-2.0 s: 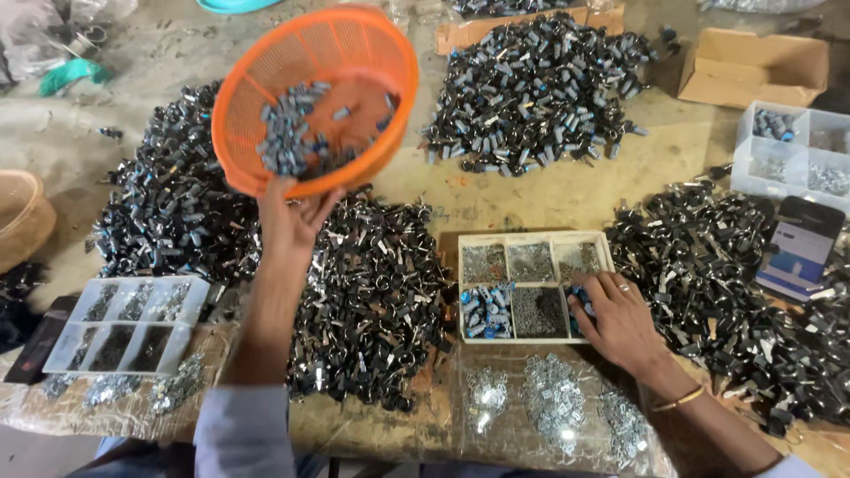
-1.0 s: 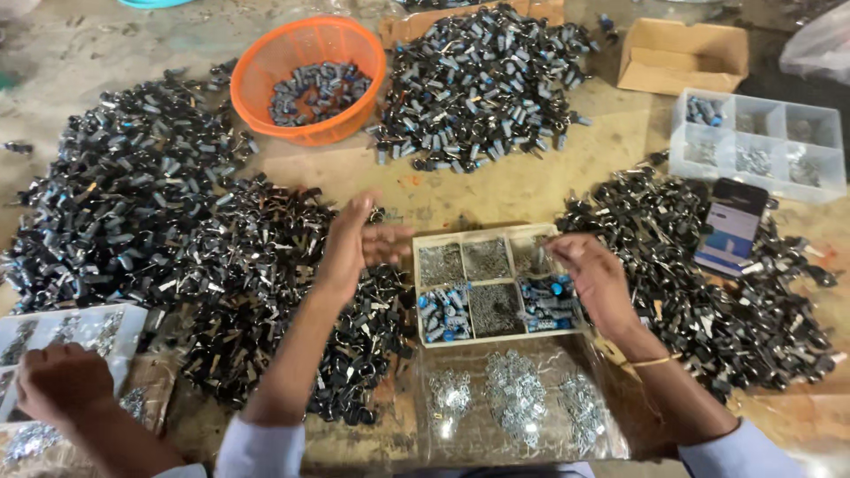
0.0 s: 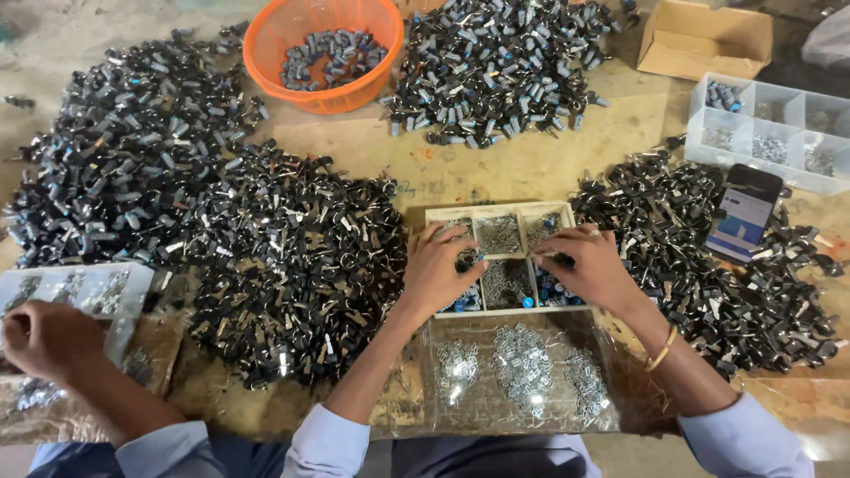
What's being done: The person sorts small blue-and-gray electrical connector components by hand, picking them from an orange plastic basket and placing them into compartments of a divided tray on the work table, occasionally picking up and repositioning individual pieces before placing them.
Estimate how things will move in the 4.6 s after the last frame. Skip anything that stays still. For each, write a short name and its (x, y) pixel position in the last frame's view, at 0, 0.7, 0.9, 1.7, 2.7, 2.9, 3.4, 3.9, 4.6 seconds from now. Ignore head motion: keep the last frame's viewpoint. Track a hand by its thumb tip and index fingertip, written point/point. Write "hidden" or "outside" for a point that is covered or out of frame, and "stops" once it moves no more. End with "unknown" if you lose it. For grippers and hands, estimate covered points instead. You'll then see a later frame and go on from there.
blue-and-gray slotted cylinder: hidden hidden hidden hidden (445, 251) (450, 251) (444, 245) (453, 254) (486, 280)
blue-and-gray slotted cylinder: (526, 300) (526, 300) (526, 300) (526, 300) (503, 287) (498, 285) hidden hidden hidden
left hand: (484, 264)/(474, 245) (475, 255)/(474, 252) (484, 258)/(481, 247) (486, 269)/(480, 265) (436, 252)/(439, 243) (440, 249)/(443, 241) (434, 242)/(437, 234) (442, 253)/(441, 241) (485, 291)/(479, 275)
right hand: (536, 263)/(535, 251) (562, 291)/(561, 280) (559, 252)/(553, 241) (557, 214)/(548, 213) (521, 311)/(508, 300) (512, 292)/(509, 282) (472, 263)/(465, 254) (509, 294)/(513, 287) (510, 272)/(511, 262)

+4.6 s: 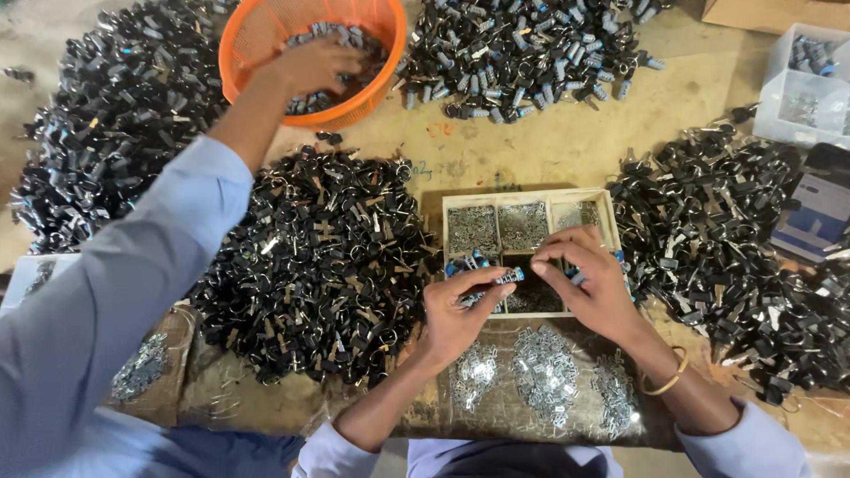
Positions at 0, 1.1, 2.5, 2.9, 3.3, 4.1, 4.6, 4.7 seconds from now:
blue-and-gray slotted cylinder: (509, 276) (515, 281) (512, 291) stops
left hand: (507, 289)/(501, 270) (515, 293)/(508, 278) (513, 299)/(507, 283) (514, 303)/(507, 290) stops
right hand: (537, 269)/(538, 258) (544, 278)/(545, 268) (532, 296)/(523, 285) (527, 303)/(518, 294) (526, 301)/(514, 291) (539, 276)/(543, 265) (522, 292)/(521, 286) (521, 292)/(522, 286)

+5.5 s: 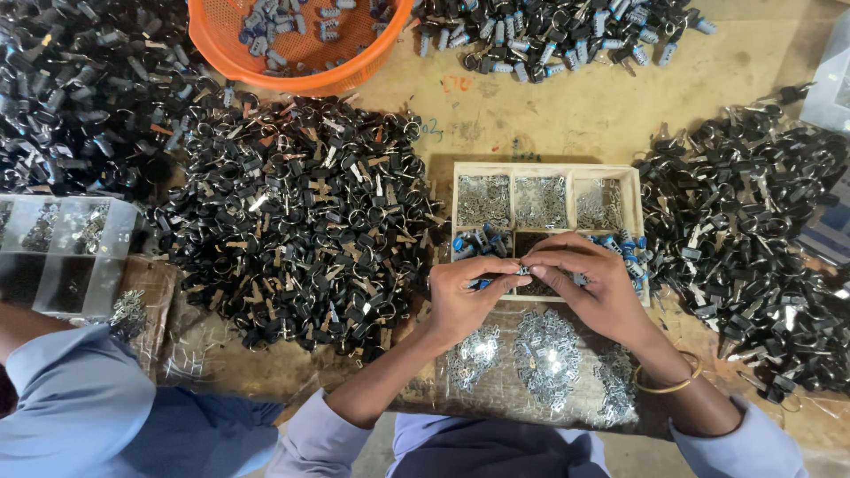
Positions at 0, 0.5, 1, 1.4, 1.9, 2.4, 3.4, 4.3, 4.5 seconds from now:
right hand: (539, 274)/(529, 260) (555, 252)/(550, 240) (548, 263)/(548, 254) (536, 273)/(530, 259) (542, 262)/(542, 252) (547, 257)/(552, 244) (544, 278)/(531, 259) (603, 255)/(606, 241) (652, 281)/(655, 268)

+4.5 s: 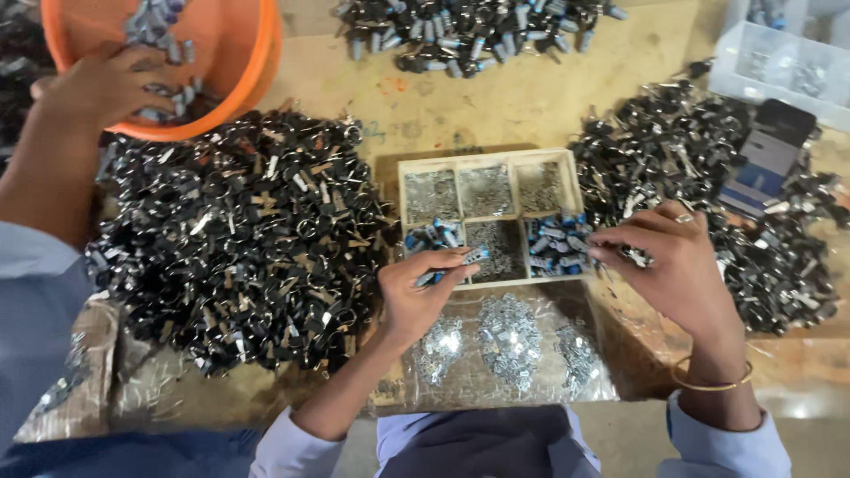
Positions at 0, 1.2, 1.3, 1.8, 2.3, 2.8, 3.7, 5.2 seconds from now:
blue-and-gray slotted cylinder: (475, 255) (498, 396) (499, 395) (499, 393) (492, 397) (487, 397) (494, 397) (458, 401)
pair of black-headed keys on a ring: hidden (642, 286) (615, 272) (622, 255) (624, 273) (627, 289) (575, 298) (563, 289)
left hand: (469, 265)/(459, 257) (495, 411)/(478, 406) (496, 410)/(480, 405) (494, 405)/(478, 400) (488, 409)/(474, 403) (485, 410)/(471, 402) (490, 409)/(476, 402) (458, 413)/(443, 397)
right hand: (597, 253)/(599, 240) (612, 287)/(624, 273) (602, 280)/(612, 261) (594, 248)/(594, 234) (633, 271)/(632, 255) (622, 296)/(637, 289) (570, 307)/(582, 290) (479, 394)/(481, 359)

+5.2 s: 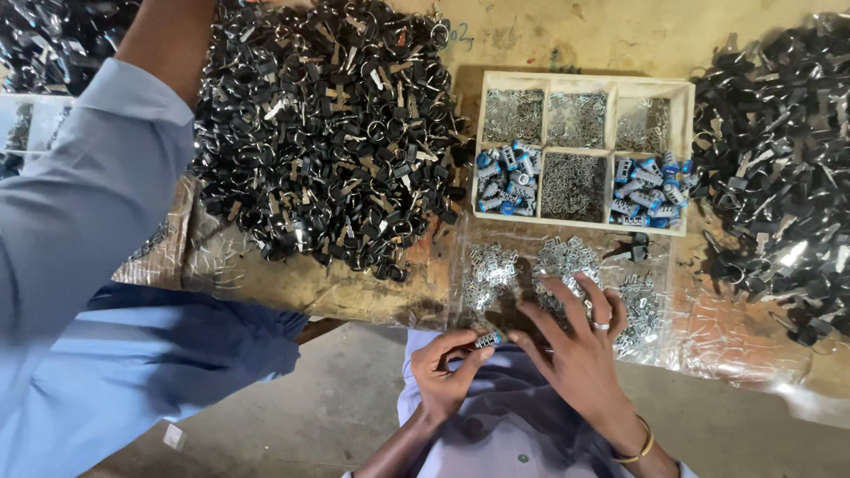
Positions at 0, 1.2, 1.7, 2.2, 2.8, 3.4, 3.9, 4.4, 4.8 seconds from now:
blue-and-gray slotted cylinder: (487, 340) (526, 342) (521, 347) (518, 344) (524, 344) (518, 345) (520, 342) (519, 342) (492, 332)
left hand: (485, 351)/(472, 333) (517, 355)/(514, 336) (512, 358)/(508, 341) (511, 360)/(505, 341) (516, 358)/(511, 340) (512, 359)/(507, 341) (515, 358)/(509, 339) (509, 357)/(503, 341) (488, 349)/(481, 332)
right hand: (511, 336)/(522, 303) (539, 353)/(551, 331) (546, 361)/(553, 339) (554, 365)/(555, 357) (537, 357)/(547, 339) (553, 365)/(556, 345) (548, 358)/(548, 347) (529, 362)/(527, 346) (517, 334)/(533, 304)

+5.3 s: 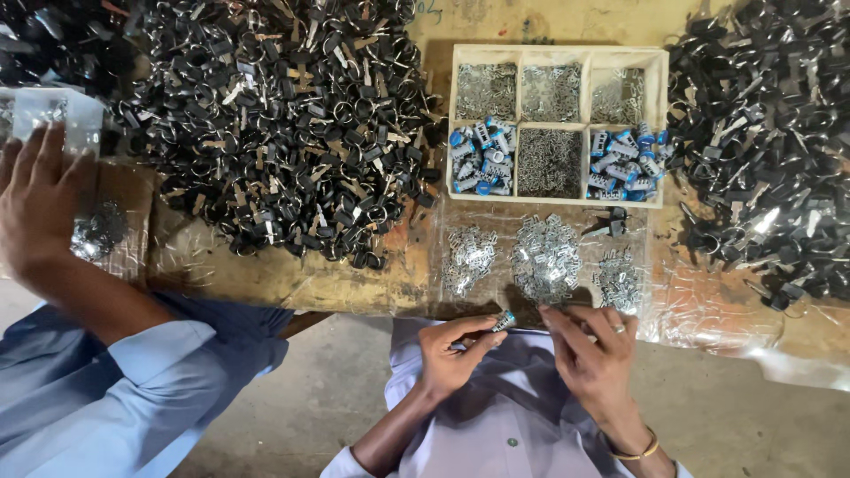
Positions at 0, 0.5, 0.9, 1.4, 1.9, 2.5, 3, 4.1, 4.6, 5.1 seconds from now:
blue-and-gray slotted cylinder: (503, 321) (506, 321) (513, 324) (503, 324) (503, 324) (516, 324) (512, 325) (544, 353) (520, 344) (510, 324)
left hand: (494, 336)/(491, 320) (502, 335)/(496, 318) (502, 340)/(502, 329) (494, 340)/(490, 323) (496, 340)/(492, 322) (505, 340)/(502, 323) (505, 338)/(503, 322) (533, 368)/(533, 352) (512, 358)/(507, 341) (503, 340)/(496, 324)
right hand: (553, 325)/(546, 309) (530, 328)/(535, 315) (521, 342)/(530, 323) (530, 335)/(541, 311) (540, 349)/(536, 335) (546, 330)/(548, 321) (540, 349)/(539, 337) (551, 373)/(554, 358) (579, 351)/(582, 329) (556, 357)/(555, 339)

